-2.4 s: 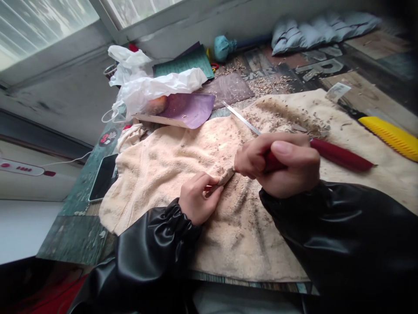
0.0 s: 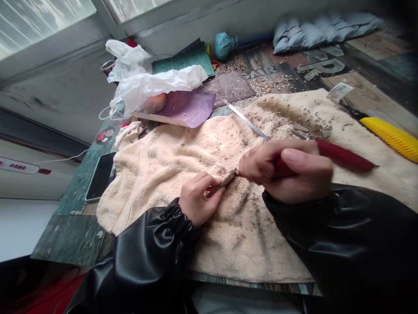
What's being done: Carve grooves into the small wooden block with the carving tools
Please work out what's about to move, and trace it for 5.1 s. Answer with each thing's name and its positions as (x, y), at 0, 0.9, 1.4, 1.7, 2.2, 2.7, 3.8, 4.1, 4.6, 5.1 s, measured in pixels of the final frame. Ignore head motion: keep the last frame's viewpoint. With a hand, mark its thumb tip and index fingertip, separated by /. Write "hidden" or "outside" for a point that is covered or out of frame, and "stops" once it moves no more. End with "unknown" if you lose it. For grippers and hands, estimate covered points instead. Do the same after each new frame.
small wooden block: (223, 182) (224, 180) (223, 181) (224, 179) (225, 181) (225, 179) (202, 156) (203, 158) (199, 169) (186, 169)
red-handled carving knife: (274, 169) (270, 170) (267, 176) (276, 170) (278, 172) (273, 187) (242, 175) (243, 174) (246, 172) (240, 178)
left hand: (223, 187)/(223, 189) (224, 187)/(222, 187) (224, 186)/(221, 186) (224, 186)/(220, 184) (224, 187)/(223, 186) (223, 186)/(222, 184) (200, 173)/(199, 170) (202, 173)/(200, 168) (209, 175)/(199, 157) (198, 178)/(187, 155)
right hand: (274, 155)/(274, 180) (270, 158)/(267, 183) (277, 165)/(268, 187) (275, 159)/(267, 183) (281, 159)/(276, 183) (284, 185)/(266, 199) (240, 184)/(230, 167) (241, 182)/(231, 166) (241, 180)/(234, 166) (238, 184)/(228, 170)

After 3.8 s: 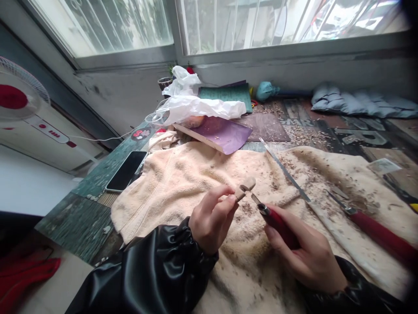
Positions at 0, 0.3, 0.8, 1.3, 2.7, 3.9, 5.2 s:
small wooden block: (242, 190) (242, 192) (231, 199) (226, 199) (234, 196) (239, 210) (242, 207)
red-handled carving knife: (275, 222) (277, 222) (280, 220) (273, 224) (274, 223) hidden (264, 227)
left hand: (234, 206)/(239, 204) (235, 206)/(239, 203) (242, 210)/(233, 188) (241, 214)/(226, 183) (232, 205)/(233, 200) (238, 215)/(239, 211) (236, 213)/(239, 213)

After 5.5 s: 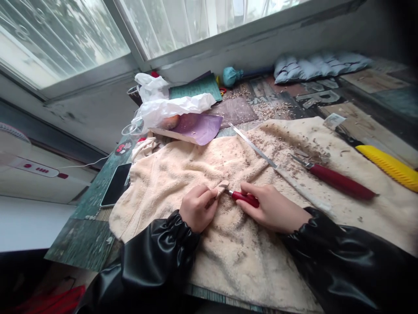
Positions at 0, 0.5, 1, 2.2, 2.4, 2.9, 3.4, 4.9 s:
small wooden block: (221, 189) (200, 181) (209, 191) (215, 191) (217, 192) (217, 193) (221, 194) (214, 192)
left hand: (216, 196)/(218, 198) (202, 185)/(197, 182) (220, 197)/(216, 188) (227, 201)/(213, 182) (229, 202)/(214, 183) (229, 204)/(217, 184) (228, 203)/(219, 188) (219, 196)/(217, 187)
right hand: (241, 200)/(246, 203) (239, 199)/(240, 195) (236, 205)/(234, 206) (237, 203)/(241, 208) (235, 204)/(239, 211) (234, 204)/(246, 219) (234, 207)/(246, 215) (234, 205)/(246, 215)

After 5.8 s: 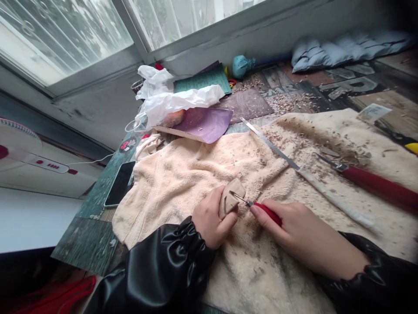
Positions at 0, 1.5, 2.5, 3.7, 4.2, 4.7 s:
left hand: (234, 208)/(231, 190) (234, 206)/(233, 187) (236, 211)/(233, 195) (233, 210)/(230, 191) (233, 218)/(228, 193) (235, 215)/(231, 192)

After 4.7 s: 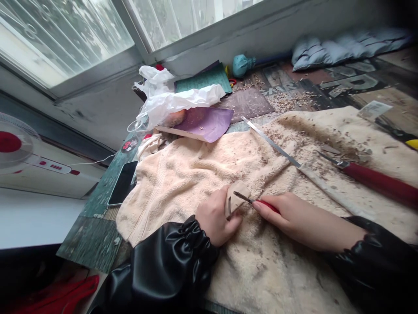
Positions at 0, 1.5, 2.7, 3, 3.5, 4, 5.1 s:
small wooden block: (236, 200) (231, 195) (228, 197) (223, 197) stops
red-handled carving knife: (261, 204) (253, 205) (252, 202) (252, 203) (261, 209) (255, 208) (254, 207)
left hand: (238, 212)/(233, 190) (235, 209)/(233, 194) (232, 208)/(228, 190) (231, 205)/(231, 192) stops
right hand: (251, 203)/(265, 222) (250, 209)/(261, 221) (250, 205)/(261, 215) (250, 208)/(253, 210) (253, 213)/(249, 217) (251, 215)/(246, 202) (251, 210)/(244, 206)

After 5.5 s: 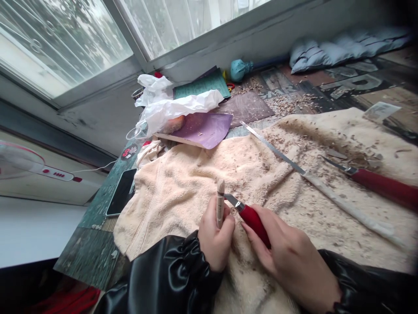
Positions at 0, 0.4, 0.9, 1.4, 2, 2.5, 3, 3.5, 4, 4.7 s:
small wooden block: (220, 203) (220, 204) (219, 205) (222, 206) (224, 206) (227, 208) (228, 206) (231, 210) stops
red-handled carving knife: (250, 218) (259, 222) (260, 222) (263, 221) (262, 219) (263, 222) (265, 220) (264, 223) (270, 224) (268, 223)
left hand: (229, 215)/(229, 215) (229, 214)/(230, 203) (229, 214)/(231, 202) (228, 215)/(232, 205) (228, 219)/(236, 202) (229, 220)/(235, 193) (226, 218)/(228, 192) (229, 221)/(230, 192) (233, 225)/(231, 192) (241, 223)/(230, 205)
right hand: (248, 225)/(245, 213) (251, 225)/(250, 230) (252, 226)/(245, 223) (253, 223)/(246, 224) (255, 223)/(262, 240) (256, 224)/(262, 245) (255, 225)/(253, 234) (261, 229)/(260, 239) (265, 229)/(259, 232) (258, 232)/(261, 243)

